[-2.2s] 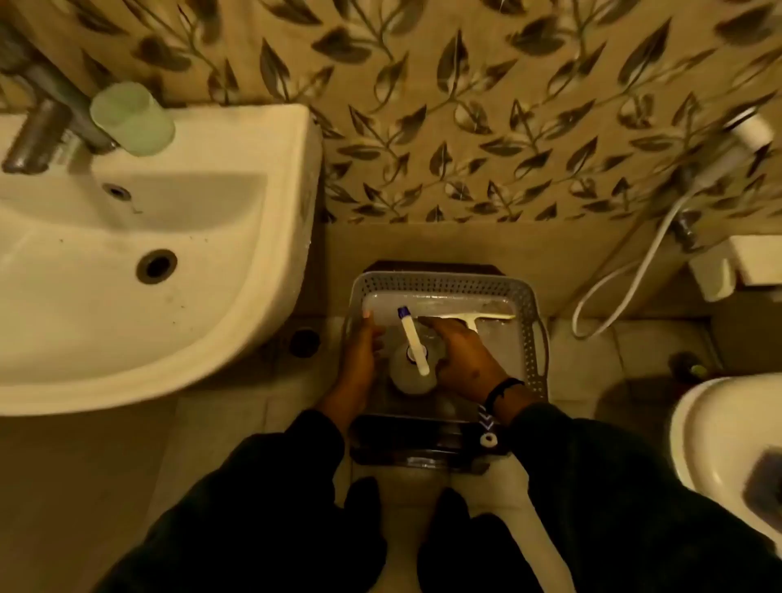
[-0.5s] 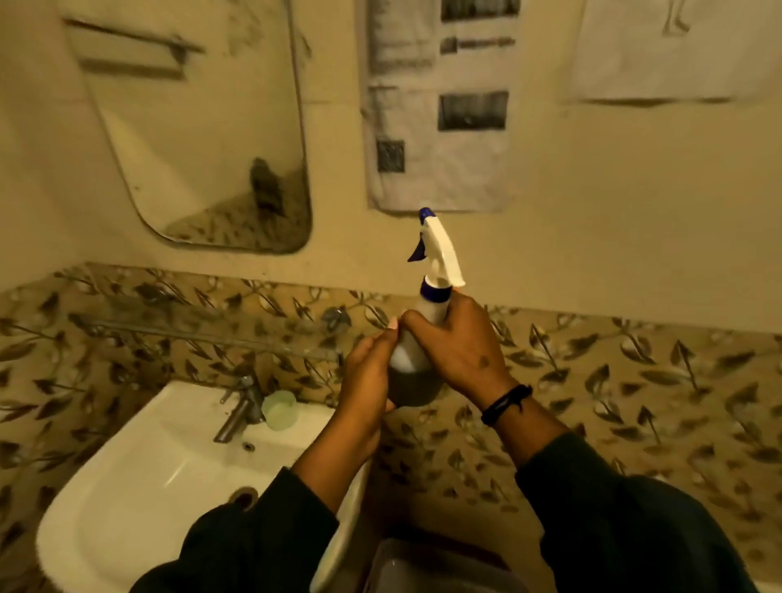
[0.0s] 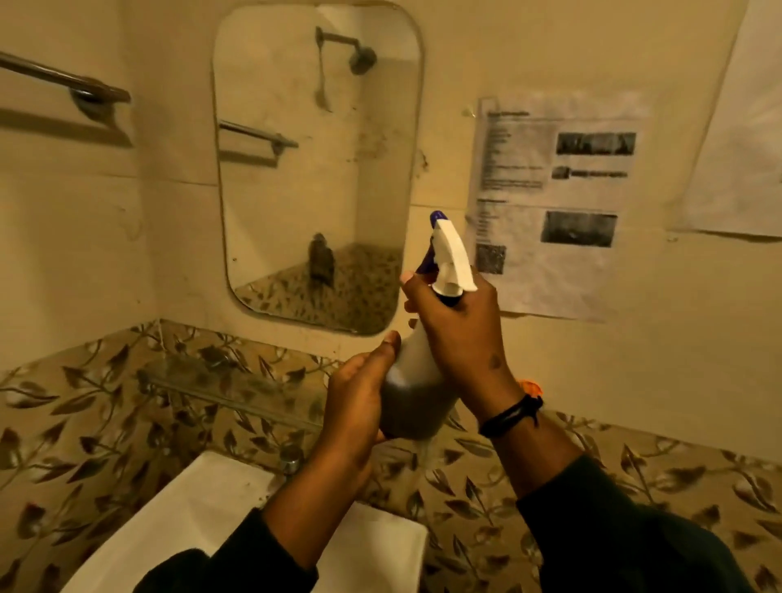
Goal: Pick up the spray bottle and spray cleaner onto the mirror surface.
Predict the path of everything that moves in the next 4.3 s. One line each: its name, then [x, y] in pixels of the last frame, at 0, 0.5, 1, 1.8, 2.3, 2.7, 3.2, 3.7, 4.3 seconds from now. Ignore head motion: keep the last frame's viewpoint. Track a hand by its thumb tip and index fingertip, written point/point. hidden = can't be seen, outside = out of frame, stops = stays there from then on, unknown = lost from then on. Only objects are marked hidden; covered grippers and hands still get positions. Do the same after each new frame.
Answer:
translucent spray bottle with white and blue trigger: [424, 361] [234, 247] [208, 200] [226, 188] [230, 177] [251, 174] [277, 183] [296, 185] [349, 207]
left hand: [391, 337]/[406, 341] [232, 228]/[252, 240] [192, 90]/[182, 59] [213, 113]/[217, 92] [207, 114]/[222, 91] [210, 114]/[223, 106] [211, 118]/[223, 99] [211, 120]/[217, 87] [211, 123]/[218, 93]
right hand: [401, 272]/[417, 271] [243, 159]/[235, 162] [210, 90]/[215, 114] [210, 84]/[227, 112] [213, 72]/[233, 105] [229, 67]/[248, 94] [262, 81]/[276, 108] [290, 83]/[292, 105] [349, 97]/[358, 126]

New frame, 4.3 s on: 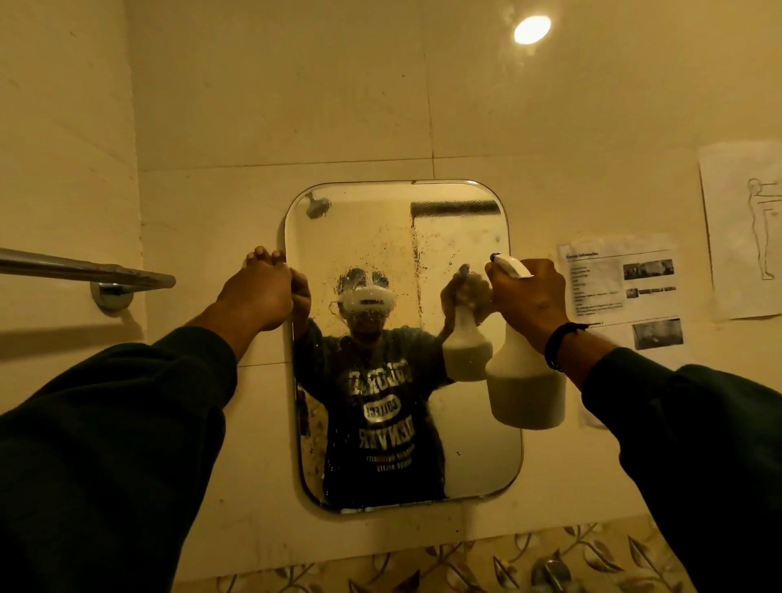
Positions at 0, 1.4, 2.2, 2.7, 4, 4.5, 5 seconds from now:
translucent spray bottle with white and blue trigger: [523, 361] [443, 393] [438, 442] [452, 452] [518, 438] [546, 430] [566, 416]
right hand: [492, 258]/[492, 281] [404, 299]/[404, 318] [363, 347]/[375, 361] [387, 354]/[398, 356] [475, 328]/[478, 347] [502, 324]/[505, 345] [542, 305]/[541, 326]

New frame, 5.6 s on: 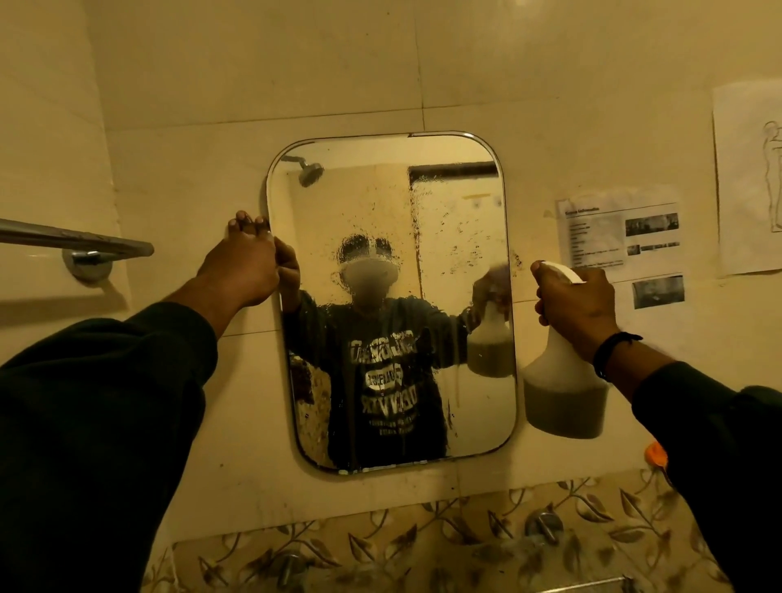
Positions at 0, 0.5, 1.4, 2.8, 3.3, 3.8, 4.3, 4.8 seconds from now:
translucent spray bottle with white and blue trigger: [565, 367] [557, 416] [486, 438] [425, 523] [445, 521] [476, 527] [510, 518] [529, 529]
left hand: [270, 268]/[262, 227] [267, 267]/[261, 224] [255, 307]/[256, 219] [262, 312]/[257, 220] stops
right hand: [536, 260]/[539, 281] [509, 312]/[509, 328] [445, 331]/[439, 347] [367, 401]/[374, 423] [399, 398]/[400, 410] [433, 396]/[431, 415] [481, 386]/[478, 406] [505, 394]/[501, 422]

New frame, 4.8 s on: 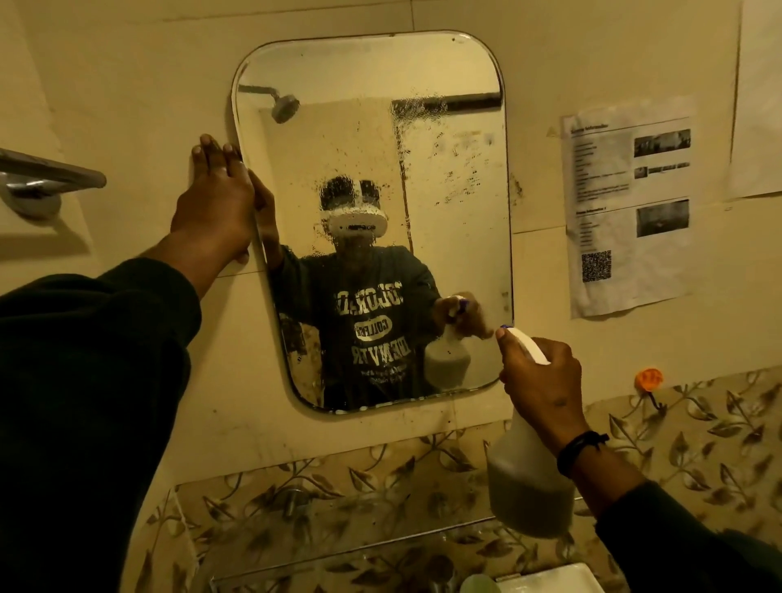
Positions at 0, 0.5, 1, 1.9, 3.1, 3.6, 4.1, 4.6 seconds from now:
translucent spray bottle with white and blue trigger: [528, 452] [521, 480] [491, 484] [397, 503] [469, 466] [497, 430] [505, 437] [502, 450]
left hand: [241, 254]/[225, 148] [240, 247]/[227, 148] [238, 243]/[225, 146] [236, 238]/[226, 146] [230, 244]/[223, 145] [232, 235]/[226, 145] [229, 234]/[225, 149] [230, 245]/[225, 151]
right hand: [504, 326]/[500, 354] [482, 358]/[481, 384] [452, 370]/[451, 397] [343, 383]/[349, 407] [420, 354]/[432, 361] [447, 332]/[451, 347] [448, 339]/[453, 354] [443, 345]/[452, 357]

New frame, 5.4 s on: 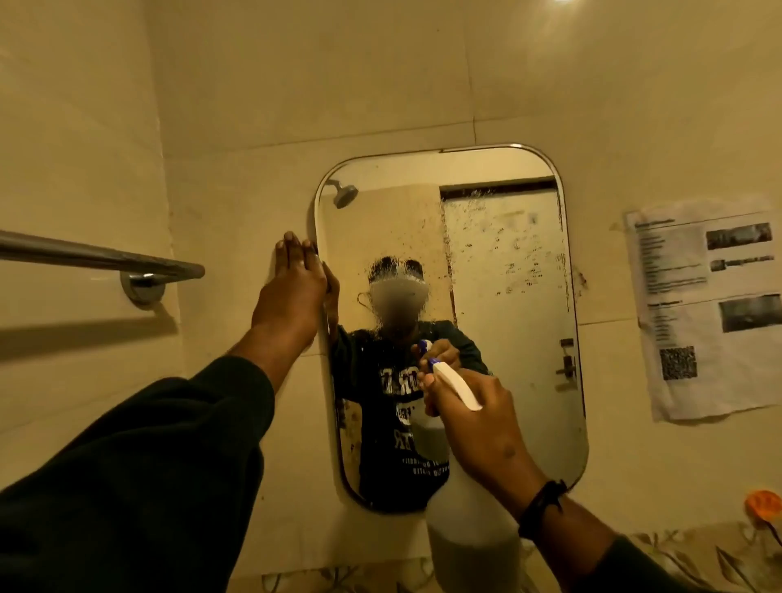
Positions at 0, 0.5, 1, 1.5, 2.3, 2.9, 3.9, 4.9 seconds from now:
translucent spray bottle with white and blue trigger: [467, 501] [465, 476] [497, 433] [556, 402] [552, 374] [527, 365] [520, 377] [511, 373]
right hand: [431, 376]/[426, 392] [429, 348]/[427, 359] [479, 313]/[470, 328] [535, 290]/[527, 309] [519, 261]/[517, 284] [495, 252]/[491, 275] [487, 259]/[483, 278] [484, 253]/[481, 283]

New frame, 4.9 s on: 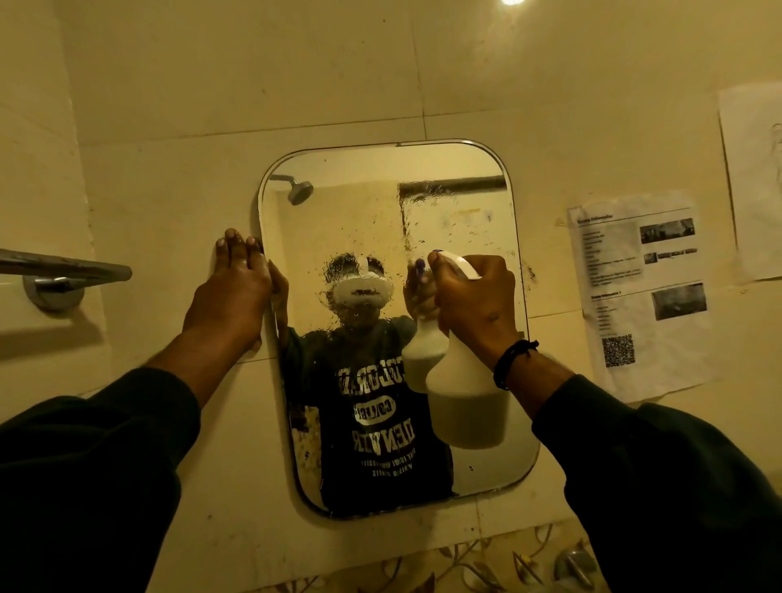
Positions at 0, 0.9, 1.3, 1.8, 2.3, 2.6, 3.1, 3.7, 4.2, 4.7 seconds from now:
translucent spray bottle with white and blue trigger: [464, 369] [476, 367] [425, 353] [390, 327] [386, 322] [394, 348] [393, 393] [437, 430] [435, 443] [412, 478]
left hand: [246, 331]/[247, 239] [245, 335]/[247, 238] [248, 326]/[247, 236] [256, 332]/[247, 238] [251, 312]/[246, 235] [251, 310]/[244, 238] [248, 307]/[245, 235] [248, 340]/[247, 239] [314, 380]/[303, 366] [368, 463]/[409, 466]
right hand: [435, 249]/[433, 279] [429, 249]/[436, 286] [395, 219]/[392, 272] [394, 193]/[380, 238] [403, 196]/[392, 231] [366, 217]/[370, 248] [356, 261]/[360, 293] [393, 291]/[385, 329] [408, 265]/[394, 325] [381, 282]/[365, 324]

